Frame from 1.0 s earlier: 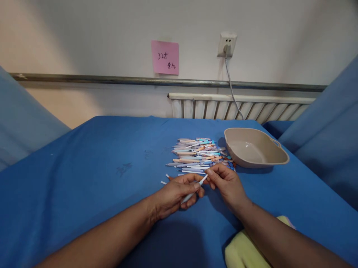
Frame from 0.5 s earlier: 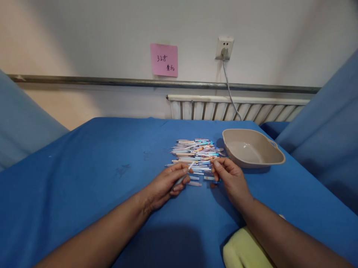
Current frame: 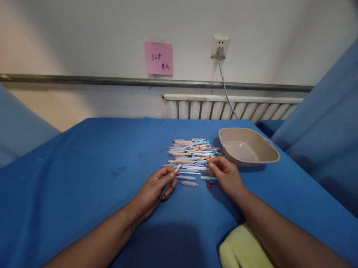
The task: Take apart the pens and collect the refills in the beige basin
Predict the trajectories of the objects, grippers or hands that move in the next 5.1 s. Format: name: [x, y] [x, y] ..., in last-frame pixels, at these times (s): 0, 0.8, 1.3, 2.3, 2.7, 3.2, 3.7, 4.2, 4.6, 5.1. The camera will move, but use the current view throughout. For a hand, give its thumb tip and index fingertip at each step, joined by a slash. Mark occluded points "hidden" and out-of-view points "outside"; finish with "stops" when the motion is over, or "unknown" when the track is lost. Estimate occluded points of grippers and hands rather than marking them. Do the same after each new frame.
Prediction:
light blue pen body with white refill: [171, 179] [185, 179] [190, 191] [190, 188] [189, 186] [189, 190] [189, 190] [189, 189] [189, 188] [184, 182]
left hand: [176, 173]/[178, 176] [185, 180]/[184, 186] [192, 193]/[193, 198] [192, 191]/[193, 195] [190, 189]/[192, 192] [191, 191]/[192, 196] [189, 192]/[193, 198] [189, 192]/[192, 196] [188, 191]/[192, 196] [186, 185]/[187, 189]
right hand: [209, 163]/[209, 166] [211, 185]/[207, 187] [201, 189]/[197, 185] [203, 179]/[202, 180] [204, 179]/[202, 179] [202, 183]/[200, 182] [200, 185]/[200, 185] [200, 182]/[202, 185] [201, 181]/[201, 184] [204, 177]/[204, 179]

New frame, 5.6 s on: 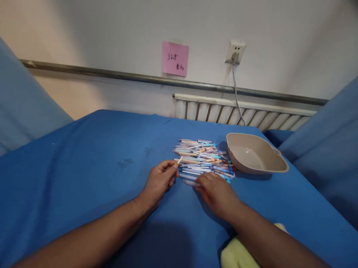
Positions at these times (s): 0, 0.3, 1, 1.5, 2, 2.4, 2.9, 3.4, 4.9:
light blue pen body with white refill: [177, 164] [185, 171] [166, 177] [174, 161] [200, 179] [197, 174] [197, 179] [196, 178] [196, 191]
turquoise upper pen barrel: [225, 178] [225, 178] [225, 178] [225, 178] [225, 178] [211, 177] [203, 224] [202, 228] [218, 183]
pale pink pen grip section: [192, 183] [192, 183] [207, 178] [189, 188] [195, 185] [200, 182] stops
left hand: [181, 164]/[179, 168] [188, 171]/[187, 175] [176, 163]/[176, 164] [177, 162]/[177, 165] [201, 183]/[200, 185] [198, 177]/[196, 179] [200, 181]/[198, 184] [199, 181]/[198, 183] [202, 193]/[203, 195]
right hand: [200, 187]/[197, 187] [203, 187]/[195, 182] [204, 181]/[209, 184] [195, 186]/[196, 184] [224, 178]/[220, 179] [218, 180]/[213, 181] [219, 184]/[213, 183] [212, 226]/[201, 229] [216, 186]/[217, 183]

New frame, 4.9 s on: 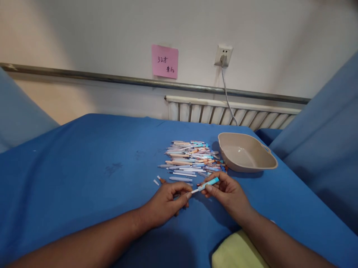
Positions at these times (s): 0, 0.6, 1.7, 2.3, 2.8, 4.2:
light blue pen body with white refill: [187, 194] [189, 201] [186, 209] [187, 207] [189, 211] [185, 193]
turquoise upper pen barrel: [209, 184] [206, 194] [202, 204] [205, 204] [201, 210] [190, 195]
left hand: [193, 195]/[195, 197] [197, 205]/[198, 196] [197, 213]/[199, 199] [196, 212]/[200, 195] [196, 215]/[201, 199] [188, 195]/[188, 194]
right hand: [206, 188]/[208, 184] [202, 198]/[204, 197] [200, 208]/[200, 211] [200, 210]/[199, 206] [200, 209]/[204, 217] [205, 192]/[200, 188]

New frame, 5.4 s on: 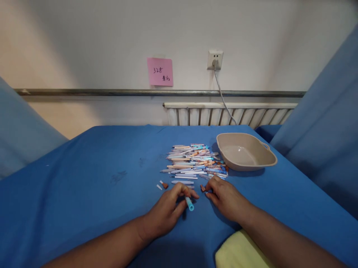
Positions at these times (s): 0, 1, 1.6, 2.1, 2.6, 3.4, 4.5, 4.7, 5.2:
light blue pen body with white refill: [187, 199] [162, 170] [151, 180] [156, 184] [156, 181] [188, 189] [192, 197] stops
turquoise upper pen barrel: [190, 205] [165, 159] [163, 175] [167, 180] [166, 177] [195, 179] [200, 193] stops
small white plastic pen insert: [159, 187] [159, 187] [159, 187] hidden hidden [203, 190] hidden hidden hidden
left hand: [190, 200]/[190, 201] [165, 167]/[169, 171] [160, 188]/[163, 186] [163, 188]/[168, 188] [163, 186]/[167, 187] [201, 192]/[199, 195] [199, 199]/[201, 207] stops
right hand: [208, 193]/[207, 193] [221, 179]/[219, 180] [217, 182]/[215, 184] [213, 186]/[209, 190] [209, 192]/[206, 194] [206, 188]/[207, 191] [210, 187]/[211, 194] [210, 188]/[212, 194] [210, 186]/[208, 190]

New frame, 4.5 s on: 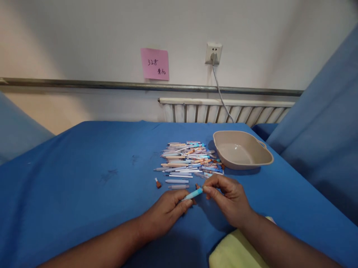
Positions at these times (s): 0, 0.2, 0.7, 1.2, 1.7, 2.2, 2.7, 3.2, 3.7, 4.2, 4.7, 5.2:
light blue pen body with white refill: [186, 198] [187, 199] [189, 198] [190, 197] [190, 199] [190, 199] [181, 186] [181, 187] [183, 195] [184, 197] [187, 200] [190, 199]
turquoise upper pen barrel: [195, 194] [196, 194] [196, 193] [197, 192] [197, 194] [196, 194] [186, 179] [187, 181] [193, 189] [193, 193] stops
blue pen clicker cap: [206, 189] [206, 189] [206, 189] [206, 189] [206, 189] [206, 189] [206, 189] [206, 181] [204, 183] [201, 187] [202, 188] [205, 184]
left hand: [194, 201]/[196, 208] [194, 202]/[196, 210] [194, 200]/[197, 209] [194, 198]/[198, 208] [194, 200]/[198, 210] [194, 200]/[197, 210] [186, 187]/[190, 194] [185, 188]/[189, 194] [189, 198]/[192, 203] [190, 200]/[189, 210] [192, 203]/[195, 211] [192, 200]/[197, 210]
right hand: [205, 188]/[207, 195] [205, 189]/[207, 195] [205, 187]/[203, 191] [206, 184]/[207, 191] [205, 185]/[209, 194] [204, 187]/[206, 193] [209, 177]/[208, 181] [208, 184]/[206, 183] [209, 180]/[204, 178] [206, 186]/[201, 183] [205, 187]/[201, 186] [209, 181]/[201, 182]

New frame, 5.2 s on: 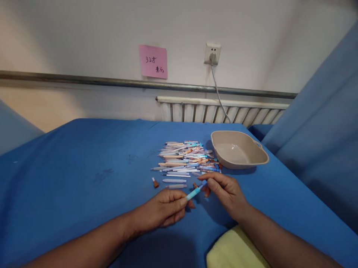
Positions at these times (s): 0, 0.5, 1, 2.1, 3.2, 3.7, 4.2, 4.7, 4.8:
light blue pen body with white refill: [187, 198] [172, 207] [174, 209] [174, 219] [186, 198] [234, 137] [228, 148] [232, 151] [232, 151]
turquoise upper pen barrel: [194, 193] [188, 183] [189, 180] [195, 194] [201, 167] [250, 128] [236, 147] [237, 150] [237, 150]
blue pen clicker cap: [203, 183] [196, 169] [196, 167] [202, 186] [208, 154] [262, 122] [245, 146] [245, 149] [246, 149]
left hand: [190, 199]/[194, 210] [185, 187]/[193, 191] [188, 185]/[189, 192] [195, 200]/[190, 202] [204, 174]/[202, 181] [250, 133]/[245, 135] [236, 148]/[233, 146] [234, 152]/[231, 149] [234, 153]/[231, 150]
right hand: [207, 180]/[199, 181] [207, 174]/[205, 178] [201, 184]/[201, 186] [205, 180]/[201, 181] [215, 161]/[204, 178] [195, 179]/[195, 187] [195, 180]/[194, 185] [196, 183]/[193, 186] [197, 183]/[193, 186]

